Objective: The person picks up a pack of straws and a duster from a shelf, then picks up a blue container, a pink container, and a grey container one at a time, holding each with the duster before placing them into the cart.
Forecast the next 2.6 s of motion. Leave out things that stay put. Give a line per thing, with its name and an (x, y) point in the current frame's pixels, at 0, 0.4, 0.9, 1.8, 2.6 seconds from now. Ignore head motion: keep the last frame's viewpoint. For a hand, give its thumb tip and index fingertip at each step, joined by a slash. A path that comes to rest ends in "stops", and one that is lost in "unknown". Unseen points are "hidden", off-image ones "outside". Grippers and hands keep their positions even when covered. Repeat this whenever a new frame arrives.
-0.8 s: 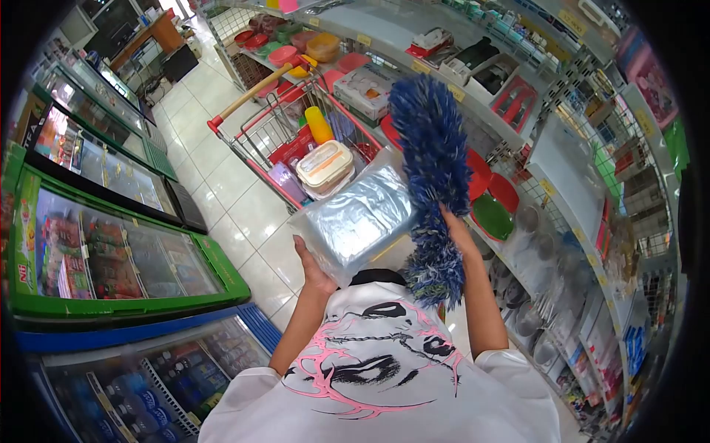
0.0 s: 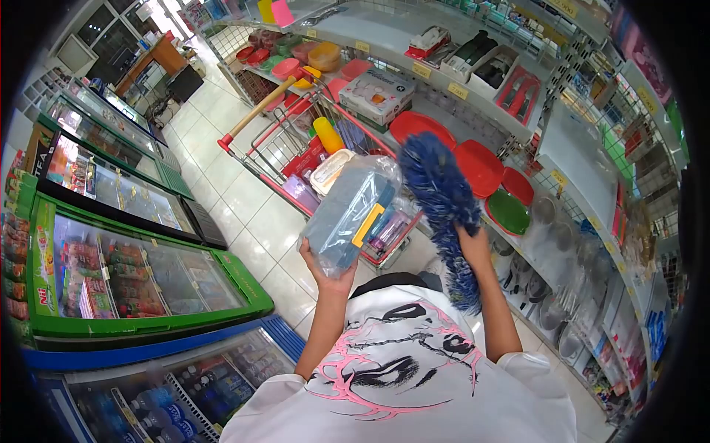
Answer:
blue fluffy duster: (447, 210) (401, 229) (379, 257) (407, 222) (454, 197)
plastic-wrapped blue container with yellow latch: (351, 216) (345, 226) (362, 204) (339, 237) (399, 246)
left hand: (304, 238)/(325, 223) (309, 238)/(331, 223) (313, 243)/(329, 226) (325, 260)/(320, 236) (367, 287)/(362, 236)
right hand: (455, 231)/(457, 226) (439, 255)/(446, 250) (428, 273)/(431, 260) (443, 253)/(447, 241) (452, 231)/(442, 237)

